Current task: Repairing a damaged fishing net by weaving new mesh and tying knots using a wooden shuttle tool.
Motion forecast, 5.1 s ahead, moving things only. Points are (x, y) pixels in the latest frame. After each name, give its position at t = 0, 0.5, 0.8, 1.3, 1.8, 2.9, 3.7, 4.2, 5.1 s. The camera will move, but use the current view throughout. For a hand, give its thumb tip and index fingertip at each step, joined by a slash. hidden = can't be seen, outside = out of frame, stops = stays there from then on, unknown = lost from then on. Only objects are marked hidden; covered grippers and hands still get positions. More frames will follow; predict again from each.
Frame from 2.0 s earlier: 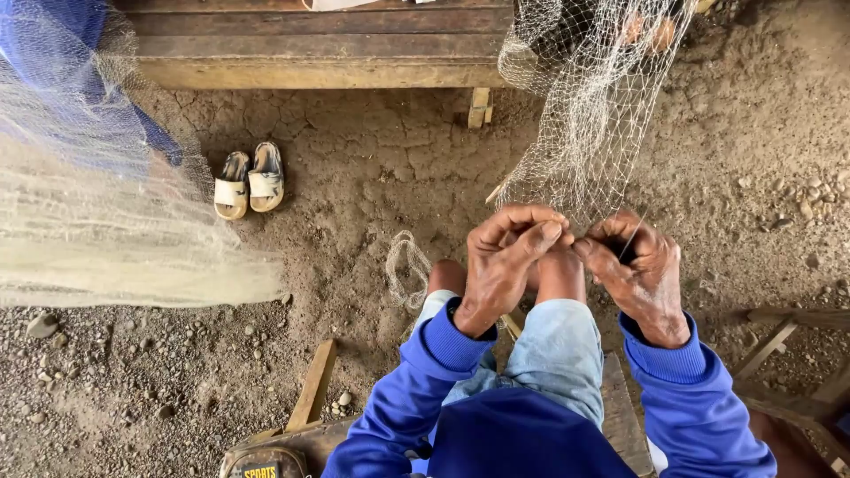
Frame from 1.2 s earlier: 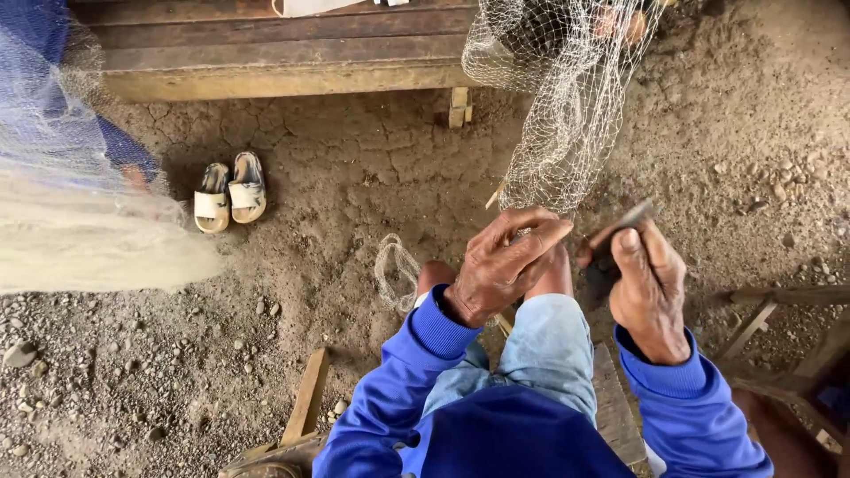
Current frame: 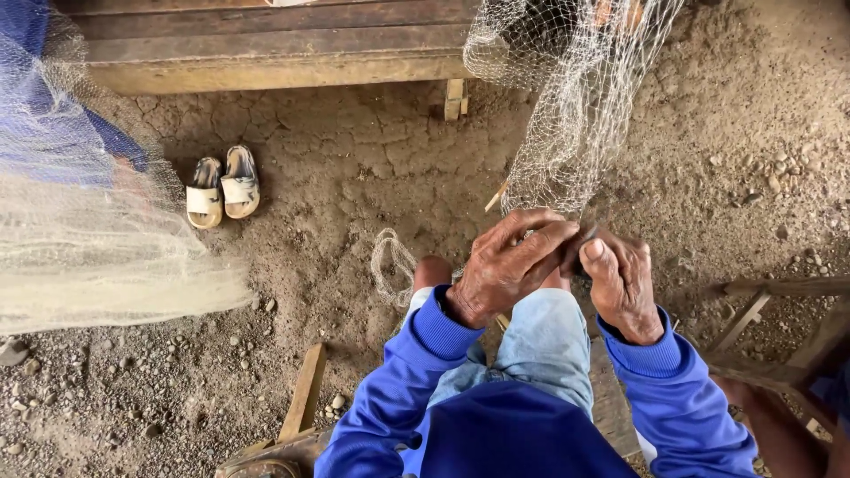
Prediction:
white mesh fishing net: (574, 113) (559, 100) (565, 102) (575, 103) (570, 105) (523, 112) (556, 121) (557, 132) (576, 110)
black-handled knife: (574, 248) (597, 229) (596, 233) (595, 237) (595, 234) (543, 228) (552, 299) (545, 303) (554, 320)
left hand: (566, 238)/(578, 226) (558, 214)/(557, 194) (554, 215)/(552, 191) (540, 211)/(546, 199) (543, 225)/(542, 217) (492, 225)/(496, 222) (520, 217)/(519, 212) (504, 208)/(522, 212) (554, 119)/(594, 142)
right hand: (586, 236)/(562, 260) (570, 207)/(571, 197) (569, 209)/(572, 205) (569, 209)/(572, 205) (567, 211)/(571, 209) (559, 175)/(523, 179) (536, 268)/(537, 268) (535, 273)/(537, 274) (539, 297)/(538, 294)

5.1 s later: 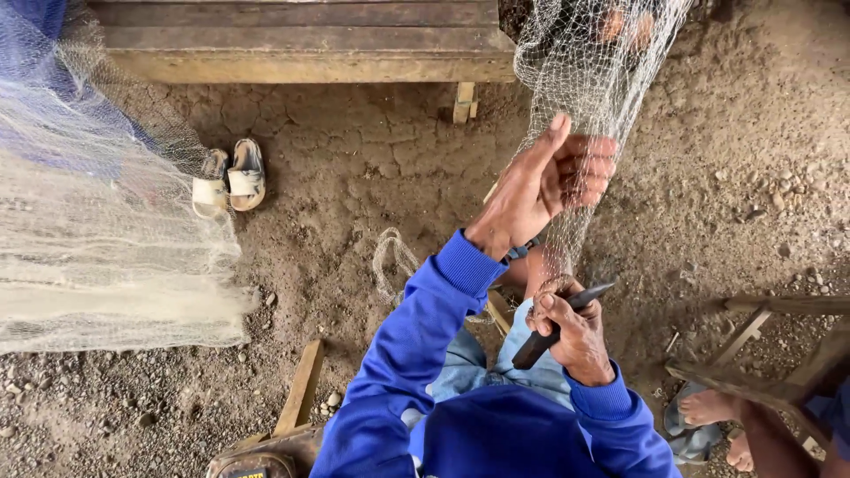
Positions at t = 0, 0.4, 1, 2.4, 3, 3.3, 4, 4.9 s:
white mesh fishing net: (591, 113) (598, 112) (586, 133) (549, 174) (541, 176) (540, 175) (523, 178) (501, 182)
black-handled knife: (558, 321) (570, 328) (576, 319) (545, 300) (539, 304) (535, 306) (516, 313) (492, 314)
left hand: (570, 120)/(608, 144) (537, 109)/(563, 96) (526, 139)/(552, 123) (508, 305)/(503, 285) (492, 297)/(496, 269) (498, 296)/(500, 284) (473, 303)/(464, 308) (469, 296)/(468, 285)
right hand: (543, 298)/(543, 295) (562, 306)/(558, 304) (562, 294)/(565, 300) (526, 268)/(529, 279) (517, 271)/(519, 277) (512, 273)/(515, 280) (496, 283)/(503, 291) (463, 283)/(472, 291)

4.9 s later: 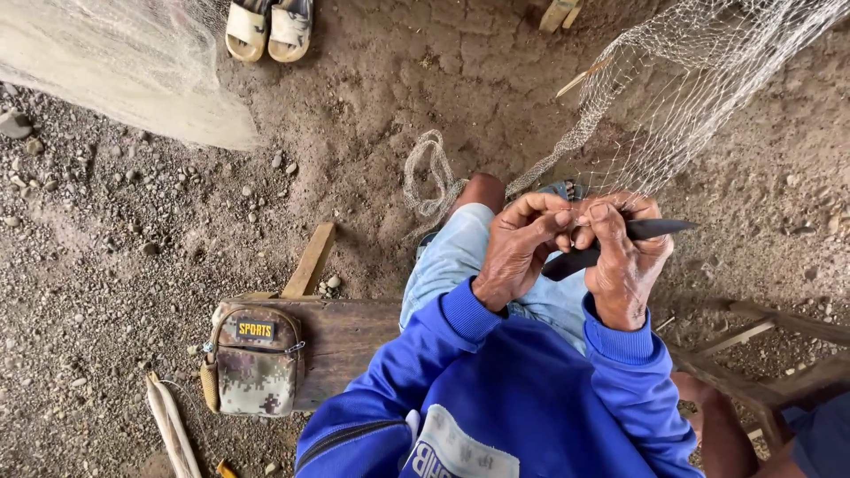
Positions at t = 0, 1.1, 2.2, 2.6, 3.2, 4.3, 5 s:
white mesh fishing net: (684, 86) outside outside outside outside (838, 49) (765, 44)
black-handled knife: (611, 242) outside (843, 341) (807, 330) (783, 332) (639, 377) (596, 366)
left hand: (565, 217)/(564, 205) (750, 90)/(716, 146) (764, 65)/(814, 63) (700, 119)/(802, 147) (841, 82)/outside (742, 166)/(756, 156) (707, 159)/(722, 150)
right hand: (591, 198)/(593, 210) outside/(845, 398) (829, 308)/(832, 315) (799, 296)/(799, 307) (773, 296)/(770, 301) (647, 345)/(643, 352) (566, 408)/(577, 412)

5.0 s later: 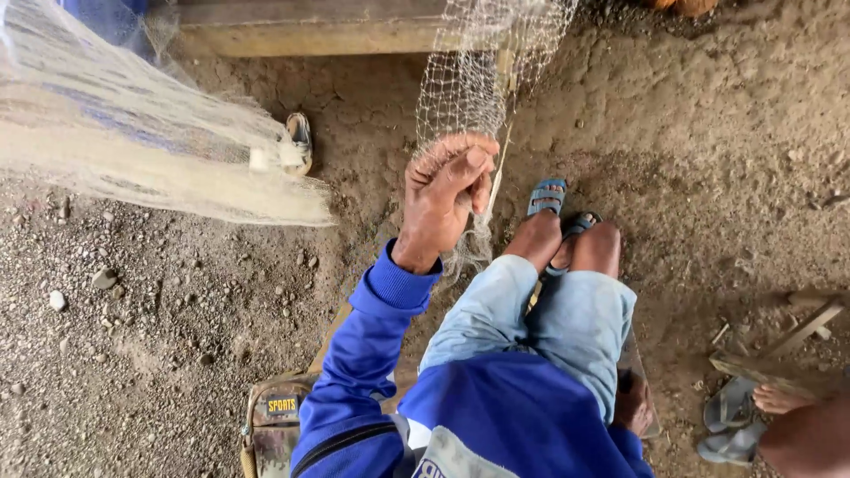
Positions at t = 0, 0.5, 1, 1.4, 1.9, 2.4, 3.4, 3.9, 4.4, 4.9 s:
white mesh fishing net: (471, 80) (477, 61) (466, 27) (495, 20) outside outside outside (564, 5) (574, 1) (588, 5)
wooden netting shuttle: (502, 159) (502, 159) (586, 204) (579, 179) (551, 37) (546, 32) outside (608, 69) stops
left hand: (476, 155)/(496, 147) (477, 160)/(495, 150) (461, 151)/(475, 143) (496, 165)/(508, 159) (512, 152)/(520, 135) (494, 108)/(519, 99) (476, 124)/(483, 119) (485, 122)/(494, 116) (480, 105)/(488, 103) (496, 118)/(532, 107)
right hand: (603, 437)/(620, 442) (600, 264)/(600, 254) (650, 219)/(656, 203) (633, 220)/(612, 214) (541, 143)/(545, 146) (529, 147)/(538, 149) (582, 64)/(576, 72) (619, 165)/(612, 168) (609, 174)/(605, 176) (598, 185)/(595, 184)

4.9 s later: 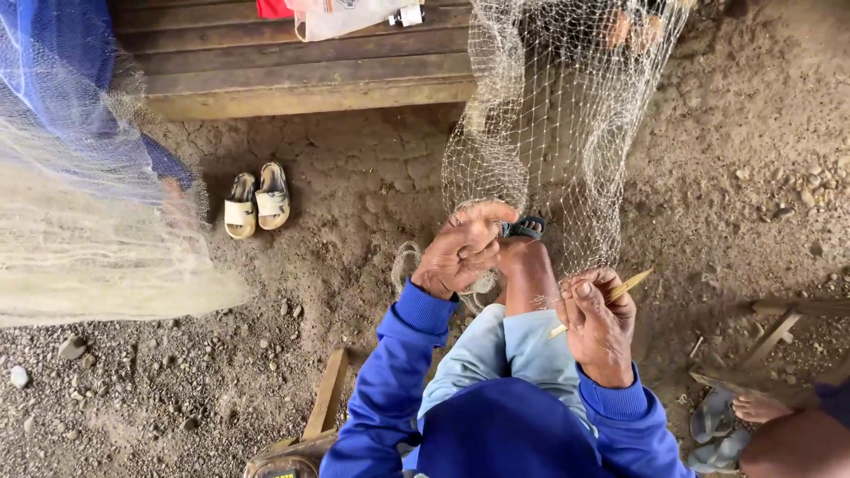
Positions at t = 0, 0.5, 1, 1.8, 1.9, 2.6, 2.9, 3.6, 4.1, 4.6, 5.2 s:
white mesh fishing net: (558, 126) (544, 129) (598, 124) (597, 122) (590, 123) (569, 112) (593, 117) (556, 130) (532, 128) (526, 130) (544, 132)
wooden netting shuttle: (602, 303) (593, 305) (609, 305) (607, 303) (604, 299) (669, 393) (622, 390) (497, 382) (582, 263) (576, 245) (567, 238)
left hand: (483, 228)/(514, 212) (500, 216)/(507, 211) (494, 261)/(497, 256) (576, 202)/(594, 201) (576, 203)/(587, 197) (571, 189)/(579, 179) (561, 203)/(590, 202) (528, 196)/(545, 191) (520, 219)/(523, 209) (523, 224)/(524, 213) (535, 222)/(546, 219)
right hand: (583, 283)/(579, 281) (571, 287)/(570, 284) (587, 285)/(584, 283) (581, 283)/(581, 289) (578, 280)/(578, 286) (668, 440)/(653, 392) (549, 433)/(533, 380) (497, 380)/(485, 370) (586, 278)/(593, 264) (587, 255)/(584, 241) (566, 247)/(580, 223)

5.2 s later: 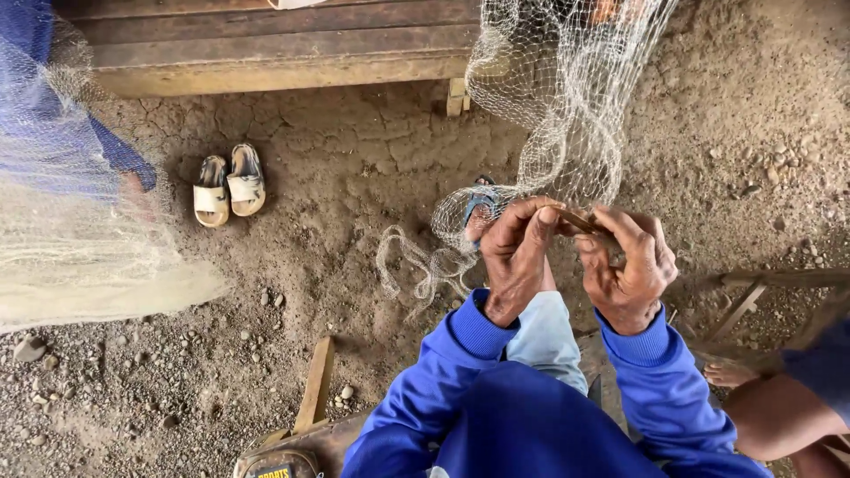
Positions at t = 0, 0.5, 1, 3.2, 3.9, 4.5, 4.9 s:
white mesh fishing net: (564, 113) (575, 116) (572, 117) (564, 124) (568, 127) (586, 131) (599, 133)
wooden netting shuttle: (584, 226) (608, 214) (557, 400) (451, 434) (458, 432) (454, 437) outside
left hand: (553, 210)/(564, 206) (553, 219)/(562, 214) (555, 227)/(565, 216) (553, 235)/(559, 223) (548, 226)/(562, 218) (567, 253)/(575, 238) (575, 266)/(581, 257)
right hand: (584, 234)/(598, 210) (546, 267)/(537, 253) (560, 411)/(547, 392) outside outside outside outside/(407, 466)

